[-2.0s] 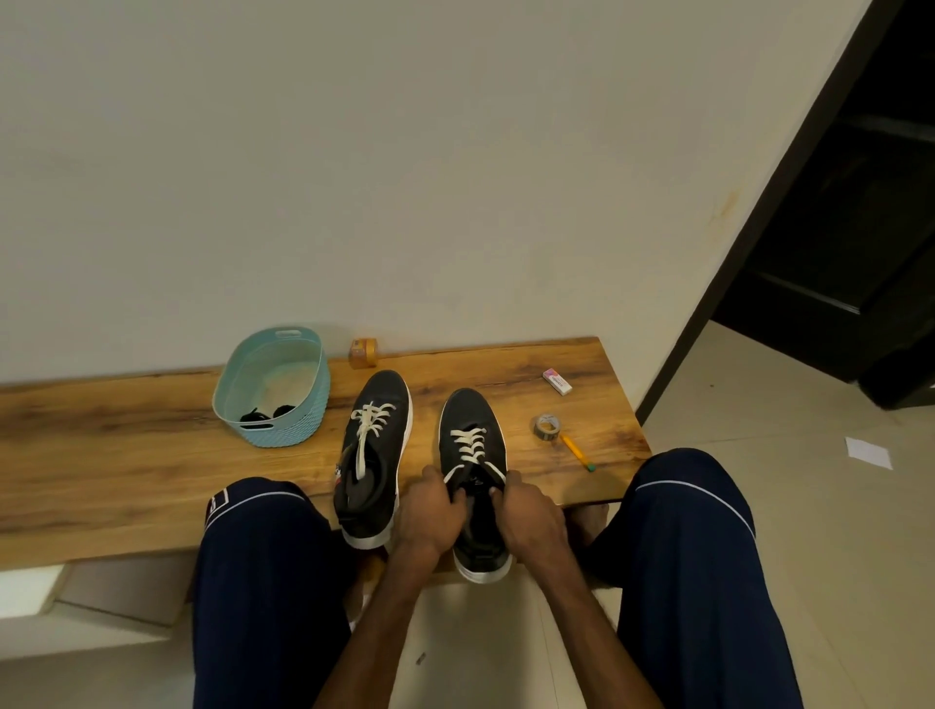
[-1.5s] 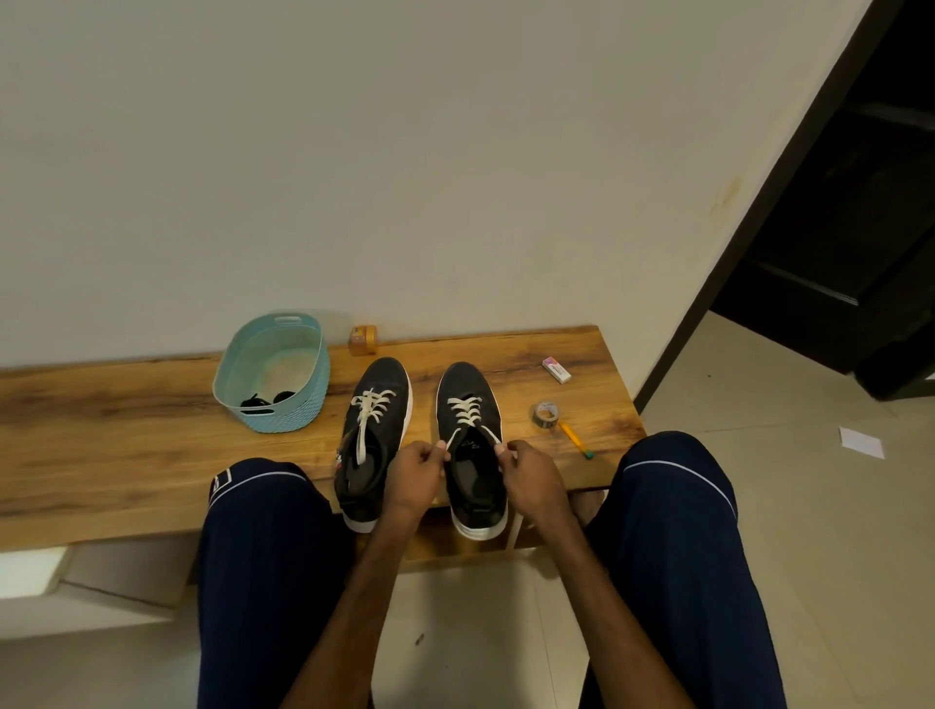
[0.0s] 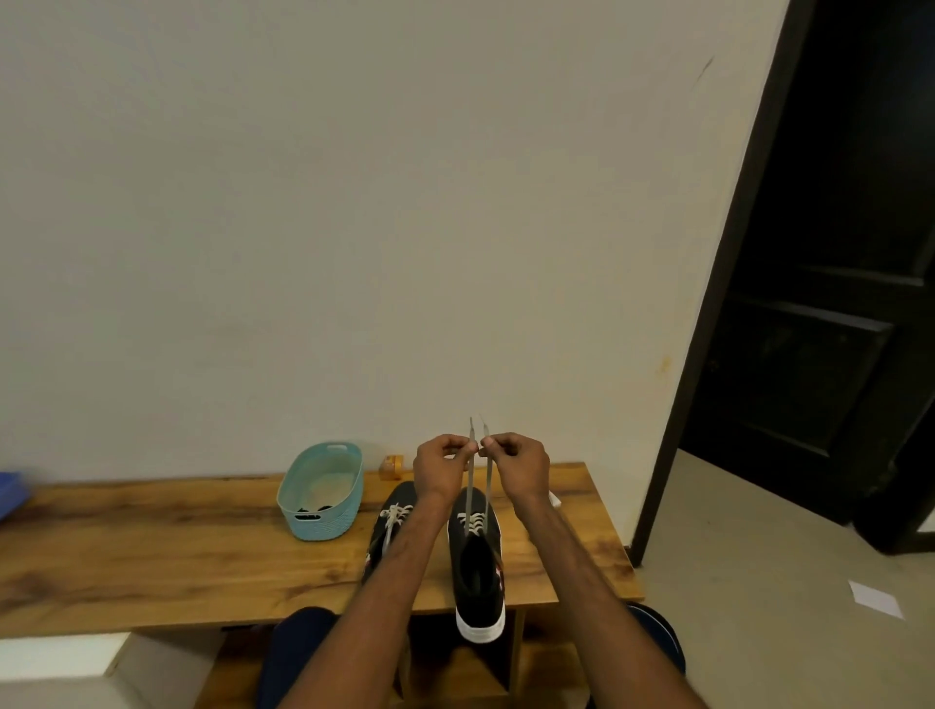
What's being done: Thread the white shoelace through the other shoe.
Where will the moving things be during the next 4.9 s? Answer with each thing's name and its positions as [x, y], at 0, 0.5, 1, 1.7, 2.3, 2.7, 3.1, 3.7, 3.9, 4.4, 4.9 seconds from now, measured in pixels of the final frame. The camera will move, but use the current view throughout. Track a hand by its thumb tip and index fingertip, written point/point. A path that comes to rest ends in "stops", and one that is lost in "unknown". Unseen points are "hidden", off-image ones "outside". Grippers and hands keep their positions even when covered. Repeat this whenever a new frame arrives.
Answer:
white shoelace: [476, 497] [476, 490] [479, 487] [470, 489] [470, 492] [471, 513] [473, 524] [468, 537] [467, 535] stops
left hand: [474, 445]/[473, 447] [485, 435]/[472, 429] [494, 454]/[480, 455] [471, 466]/[461, 469] [453, 466]/[451, 472] [354, 509]/[367, 503] [421, 521]/[423, 504] [453, 560]/[452, 549] [460, 559]/[452, 556] [449, 526]/[459, 535] [423, 532]/[439, 533]
right hand: [488, 441]/[483, 444] [485, 434]/[479, 434] [490, 436]/[483, 450] [470, 469]/[472, 471] [495, 462]/[495, 463] [585, 501]/[579, 498] [542, 522]/[551, 508] [494, 557]/[491, 552] [488, 557]/[492, 557] [486, 514]/[474, 524] [517, 531]/[504, 531]

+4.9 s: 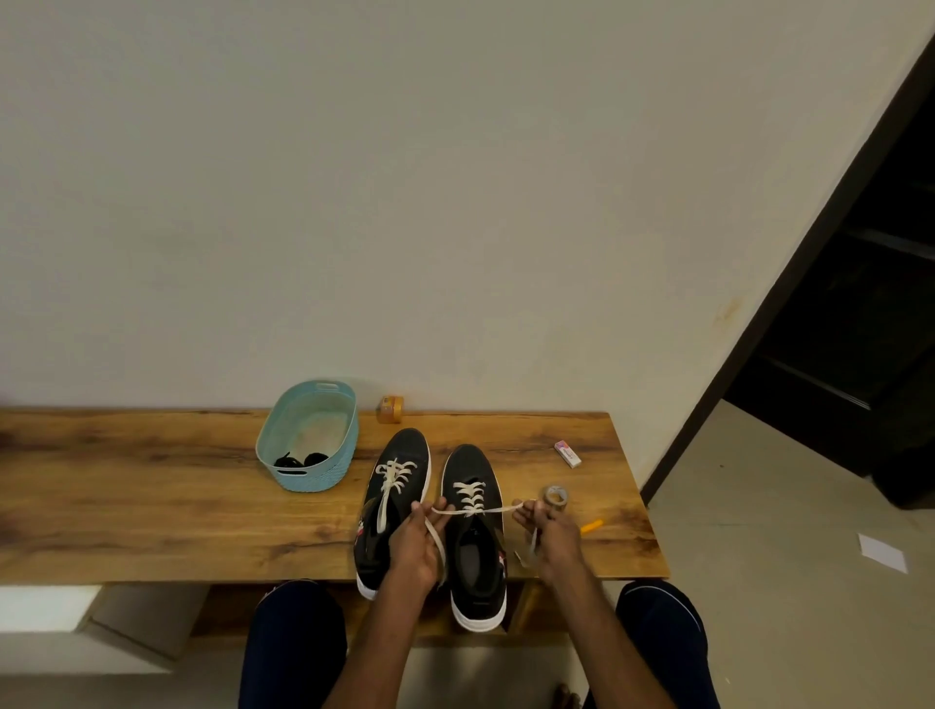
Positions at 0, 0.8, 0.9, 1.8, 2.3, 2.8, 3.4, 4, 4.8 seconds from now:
black sneaker with white sole: [473, 537] [473, 537] [473, 537] [473, 537] [473, 537] [473, 537] [473, 537] [473, 537] [470, 509]
left hand: [424, 503]/[443, 504] [473, 500]/[468, 489] [474, 499]/[465, 488] [480, 510]/[460, 507] [478, 504]/[455, 506] [468, 506]/[447, 515] [445, 513]/[436, 515] [415, 531]/[404, 515] [425, 560]/[440, 537]
right hand: [533, 505]/[519, 506] [492, 501]/[491, 488] [489, 497]/[492, 488] [482, 489]/[482, 491] [475, 508]/[476, 506] [477, 517]/[473, 508] [525, 532]/[522, 534] [491, 555]/[491, 551] [445, 577]/[451, 552]

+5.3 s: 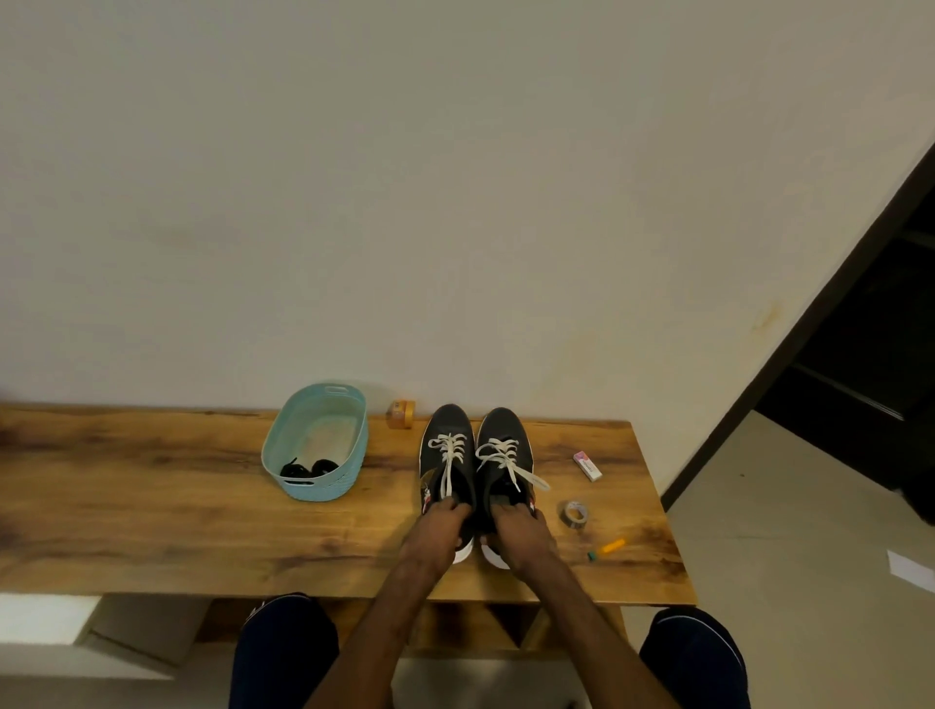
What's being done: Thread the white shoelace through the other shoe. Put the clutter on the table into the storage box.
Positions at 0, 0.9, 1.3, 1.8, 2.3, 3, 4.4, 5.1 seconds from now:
small tape roll: [574, 513] [574, 513] [574, 513] [574, 513] [574, 513] [574, 513] [574, 513] [549, 496]
left hand: [458, 530]/[471, 501] [497, 462]/[493, 448] [508, 474]/[511, 481] [444, 486]/[452, 470] [418, 476]/[421, 431] [451, 501]/[454, 496] [486, 527]/[475, 486] [454, 543]/[437, 480]
right hand: [485, 531]/[491, 505] [521, 494]/[511, 481] [523, 506]/[517, 496] [463, 449]/[458, 426] [465, 475]/[444, 438] [479, 486]/[453, 466] [590, 520]/[592, 511] [538, 506]/[543, 484]

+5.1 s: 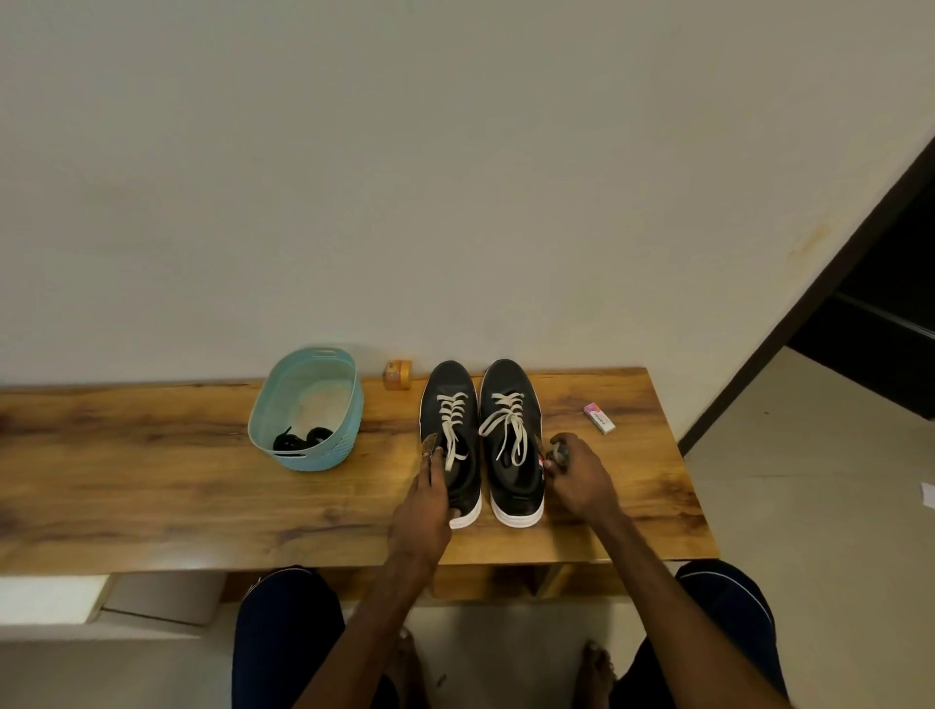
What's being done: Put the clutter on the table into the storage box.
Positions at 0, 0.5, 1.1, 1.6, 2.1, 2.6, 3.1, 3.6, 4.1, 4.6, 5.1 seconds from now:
small tape roll: [558, 455] hidden hidden hidden hidden hidden [305, 388] stops
pink and white eraser: [599, 418] [592, 415] [489, 346] [293, 397] [287, 413] stops
left hand: [456, 510]/[435, 446] [381, 528]/[355, 482] [344, 494]/[295, 497] stops
right hand: [546, 467]/[551, 442] [590, 430]/[603, 410] [488, 350]/[503, 339] [304, 403]/[305, 394] [295, 418]/[302, 404] [318, 392]/[316, 375] [313, 387]/[305, 374] [310, 399]/[305, 387] [304, 414]/[298, 413] [309, 415]/[297, 407] [316, 411]/[310, 399]

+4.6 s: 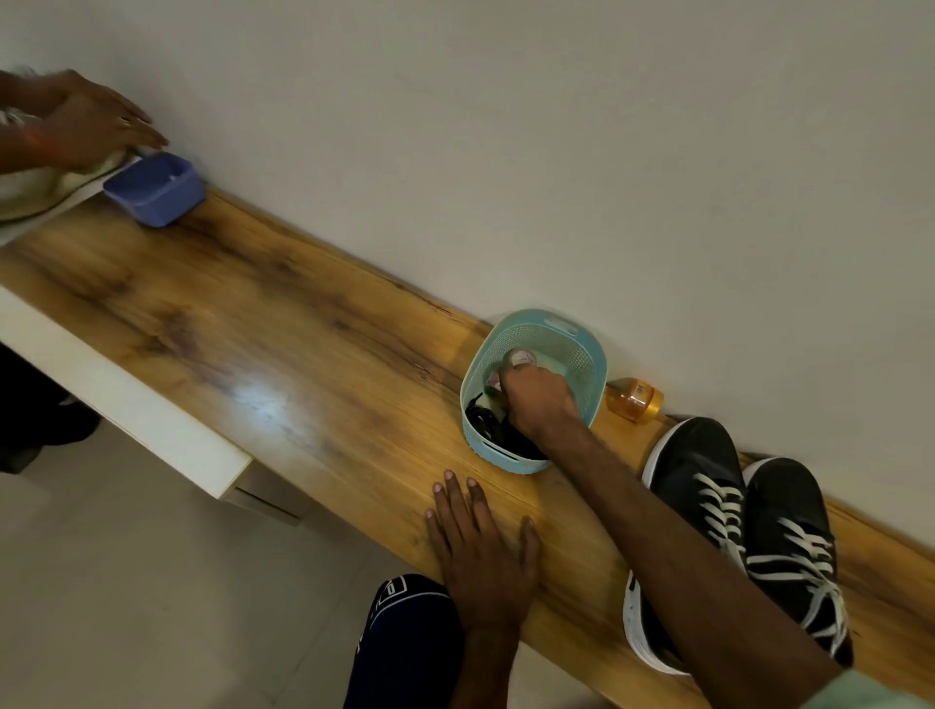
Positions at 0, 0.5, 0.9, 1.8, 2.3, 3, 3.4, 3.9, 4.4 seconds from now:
small orange jar: [636, 401] [636, 401] [636, 401] [636, 401] [639, 400] [556, 344] [549, 373] [549, 372] [563, 388]
right hand: [517, 397]/[504, 377] [525, 395]/[521, 375] [526, 398]/[522, 383] [536, 369]/[538, 359] [637, 412]/[653, 392] [549, 365]/[557, 327] [553, 378]/[552, 352] [556, 365]/[555, 347] [606, 469]/[624, 434]

